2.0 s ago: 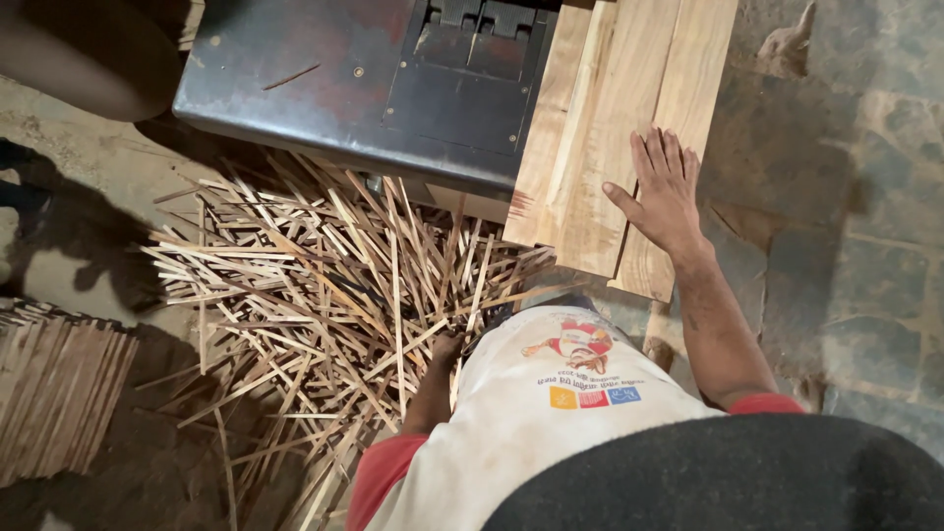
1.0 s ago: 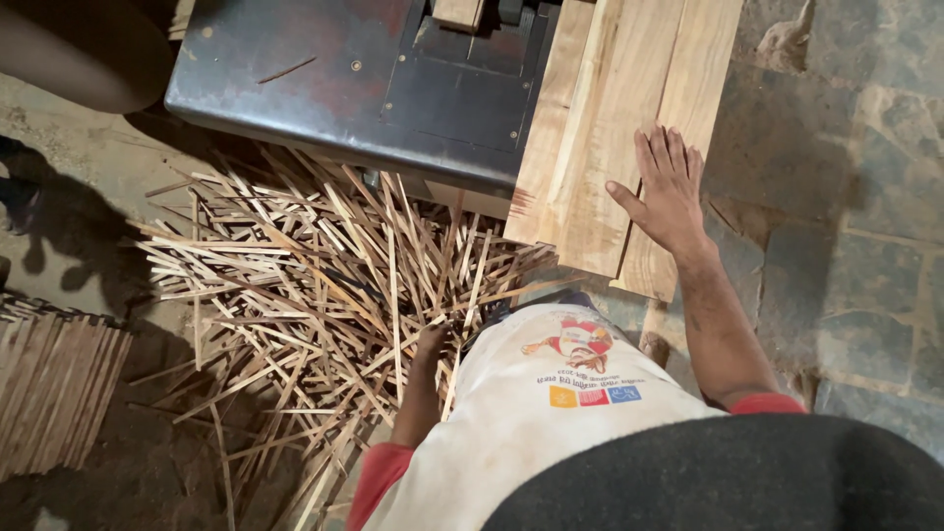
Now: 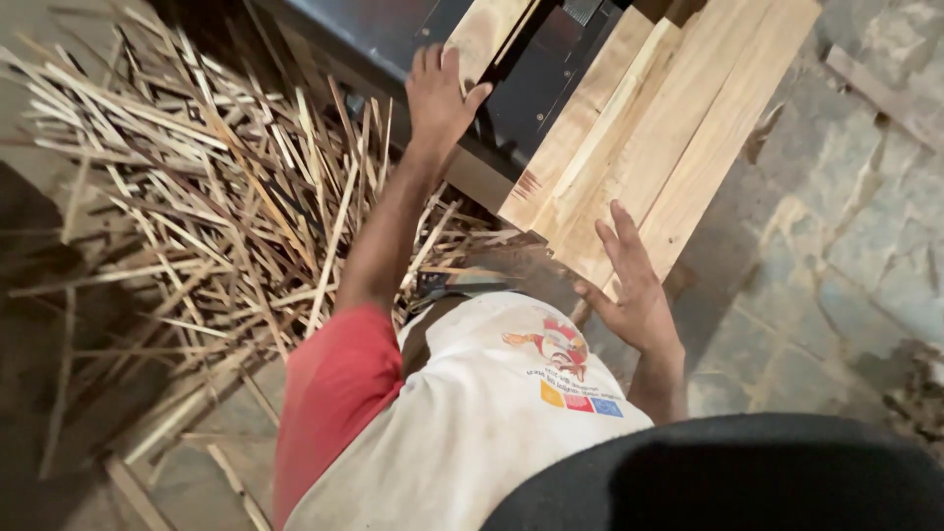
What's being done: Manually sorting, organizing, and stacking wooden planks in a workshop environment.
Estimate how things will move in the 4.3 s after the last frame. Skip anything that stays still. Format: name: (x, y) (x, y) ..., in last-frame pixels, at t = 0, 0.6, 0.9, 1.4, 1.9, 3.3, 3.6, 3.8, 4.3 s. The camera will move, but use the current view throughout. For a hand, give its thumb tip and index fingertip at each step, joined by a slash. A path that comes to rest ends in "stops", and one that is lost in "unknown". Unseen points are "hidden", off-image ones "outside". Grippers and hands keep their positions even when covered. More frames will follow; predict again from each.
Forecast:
yellow-tinged wooden plank: (484, 32) (451, 89) (426, 128) (387, 191) (354, 255) hidden (199, 322) (388, 264) (467, 195)
thin wood offcut strip: (516, 32) (516, 32) (516, 32) (516, 32) (516, 32) (362, 245) hidden hidden hidden
left hand: (483, 87)/(452, 52) (455, 144)/(405, 93) (433, 185)/(385, 132) (381, 283)/(339, 246) (353, 437)/(304, 401) unknown
right hand: (574, 288)/(598, 222) (541, 315)/(533, 246) (497, 307)/(486, 245) (436, 287)/(445, 249) (368, 281)/(375, 284) (298, 395)/(307, 394) (318, 368)/(299, 360) (375, 311)/(377, 312) (450, 236)/(461, 236)

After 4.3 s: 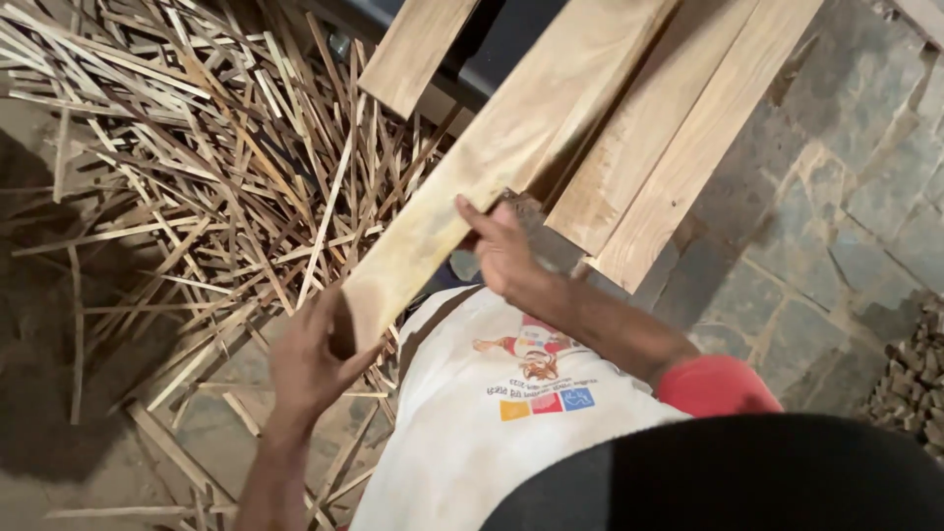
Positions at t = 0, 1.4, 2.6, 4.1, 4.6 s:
yellow-tinged wooden plank: (494, 155) (817, 288) (811, 321) (747, 197) (580, 179)
plain tan wooden plank: (417, 47) (380, 172) (558, 123) (570, 134) (570, 134)
left hand: (385, 355)/(339, 283) (307, 321)/(306, 322) (471, 210)/(453, 214) (602, 267)/(608, 235) (476, 305)/(488, 265)
right hand: (464, 197)/(472, 196) (927, 264)/outside (879, 321)/(909, 279) (824, 147)/(833, 116) (610, 147)/(611, 132)

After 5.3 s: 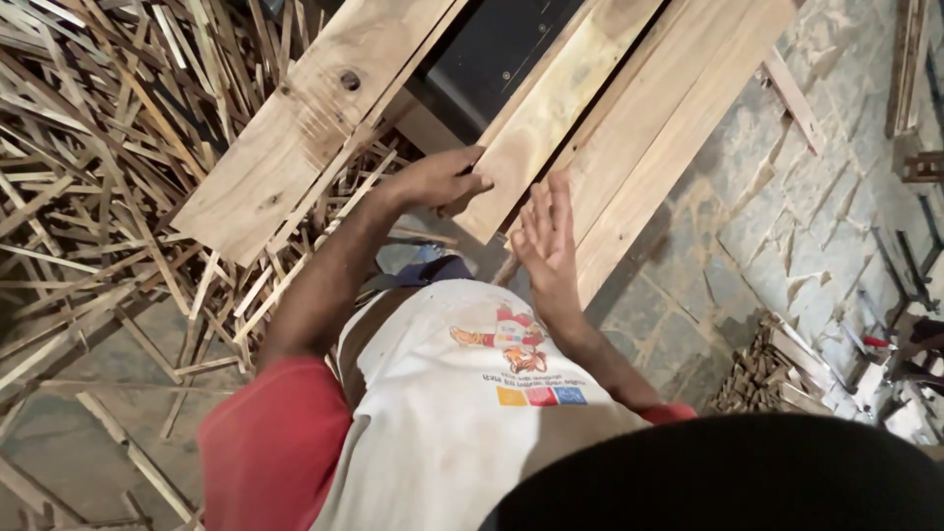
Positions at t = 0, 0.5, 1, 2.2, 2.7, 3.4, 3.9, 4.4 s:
wide plank with dark knot: (310, 118) (310, 118) (346, 99) (504, 179) (560, 113) (605, 79) (579, 76) (579, 76)
plank with black stains: hidden hidden hidden hidden outside outside (579, 6) (490, 29)
left hand: (493, 182)/(483, 153) (408, 128)/(377, 82) (308, 176)/(267, 146) (366, 258)/(347, 278) (454, 155)/(434, 173) (539, 91)/(505, 110) (484, 56)/(437, 3) (406, 141)/(343, 85)
right hand: (517, 234)/(560, 175) (502, 253)/(535, 188) (429, 248)/(415, 199) (489, 182)/(493, 176) (556, 215)/(598, 174) (656, 133)/(670, 117) (664, 132)/(667, 116) (694, 132)/(759, 124)

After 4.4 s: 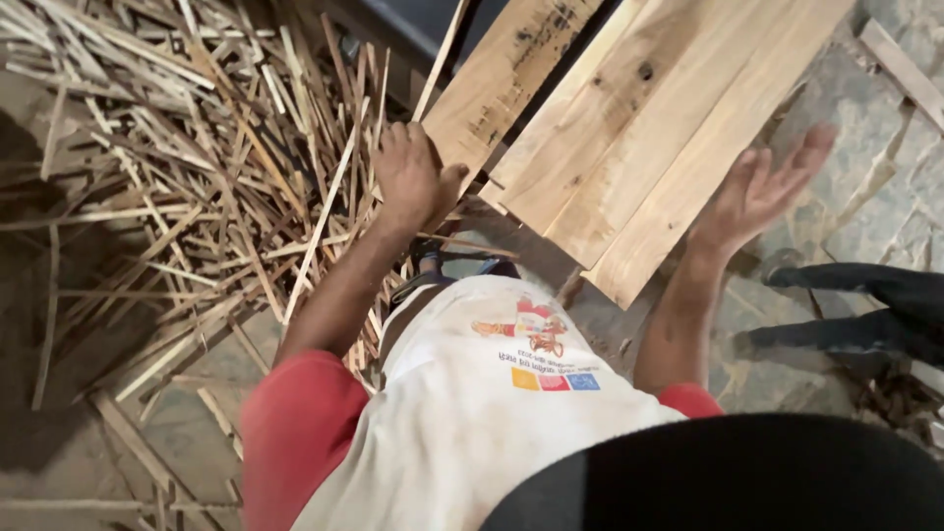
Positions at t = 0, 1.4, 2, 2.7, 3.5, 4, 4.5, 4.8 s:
plank with black stains: (509, 74) (504, 130) outside outside hidden hidden hidden hidden
left hand: (466, 170)/(413, 124) (292, 329)/(284, 337) (510, 211)/(514, 206) (622, 166)/(612, 92) (588, 185)/(568, 131) (591, 121)/(572, 75) (487, 20)/(466, 8) outside
right hand: (750, 150)/(828, 139) (437, 232)/(431, 205) (674, 155)/(698, 105) outside outside (816, 18)/outside (612, 64)/(625, 5) (624, 70)/(640, 11)

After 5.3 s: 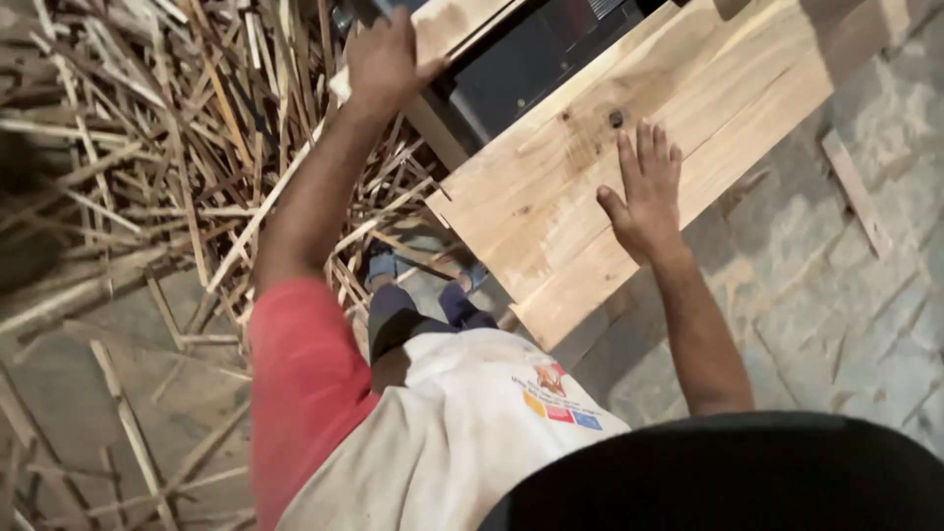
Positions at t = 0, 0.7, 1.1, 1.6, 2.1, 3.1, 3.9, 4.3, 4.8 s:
pale plank with brown end patch: (443, 30) (446, 88) (374, 141) (398, 165) (543, 158) (580, 160) (634, 160) (641, 128) (641, 128)
long pale offcut strip: (487, 30) (487, 30) (487, 30) (487, 30) (487, 30) (487, 30) (487, 30) (487, 30) (348, 168)
left hand: (445, 69)/(402, 23) (385, 173)/(339, 128) (275, 275)/(247, 237) (287, 364)/(252, 316) (417, 295)/(392, 223) (548, 173)/(546, 166) (545, 222)/(539, 195) (537, 192)/(532, 163) (332, 190)/(325, 187)
right hand: (594, 191)/(621, 135) (631, 211)/(660, 160) (623, 213)/(651, 161) (620, 197)/(654, 145) (625, 197)/(665, 145) (625, 205)/(671, 143) (621, 203)/(646, 151) (629, 193)/(656, 140) (630, 181)/(661, 133)

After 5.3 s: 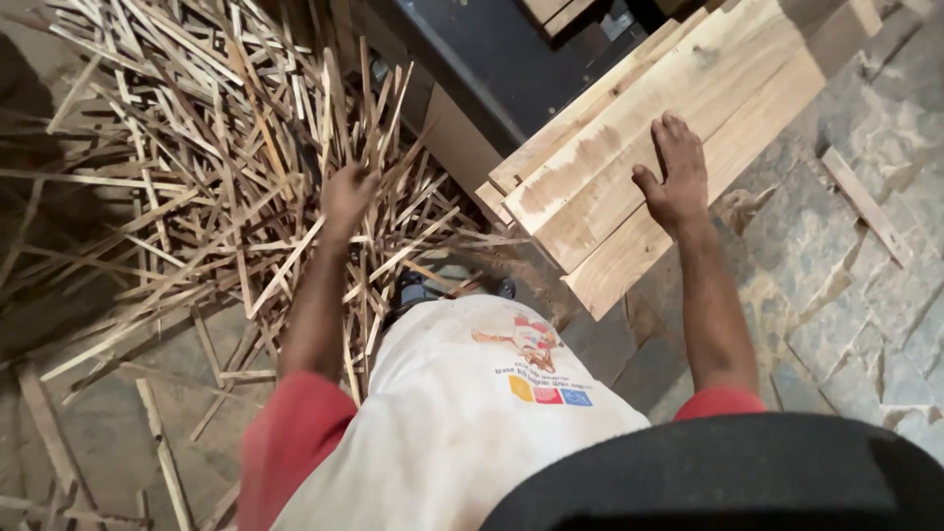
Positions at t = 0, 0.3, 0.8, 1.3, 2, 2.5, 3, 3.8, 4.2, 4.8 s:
mottled brown wooden plank: (546, 7) (546, 7) (499, 27) (467, 63) (389, 134) (351, 191) (293, 224) (219, 291) (262, 349) (163, 282)
cracked brown offcut strip: (569, 15) (569, 15) (569, 15) (569, 15) (468, 99) (438, 124) (423, 158) (439, 90) (280, 171) hidden
left hand: (376, 176)/(366, 171) (461, 93)/(440, 89) (498, 114)/(466, 34) (439, 155)/(423, 70) (362, 236)/(333, 145) (313, 276)/(288, 280) (286, 338)/(298, 350) (308, 422)/(326, 437) (334, 442)/(351, 459) (278, 436)/(295, 450)
right hand: (631, 169)/(656, 121) (606, 193)/(627, 145) (577, 273)/(601, 220) (518, 294)/(520, 240) (410, 208)/(416, 206) (407, 169)/(426, 171) (427, 143)/(436, 139) (452, 66)/(451, 75) (273, 71)/(277, 47) (244, 284)/(239, 257)

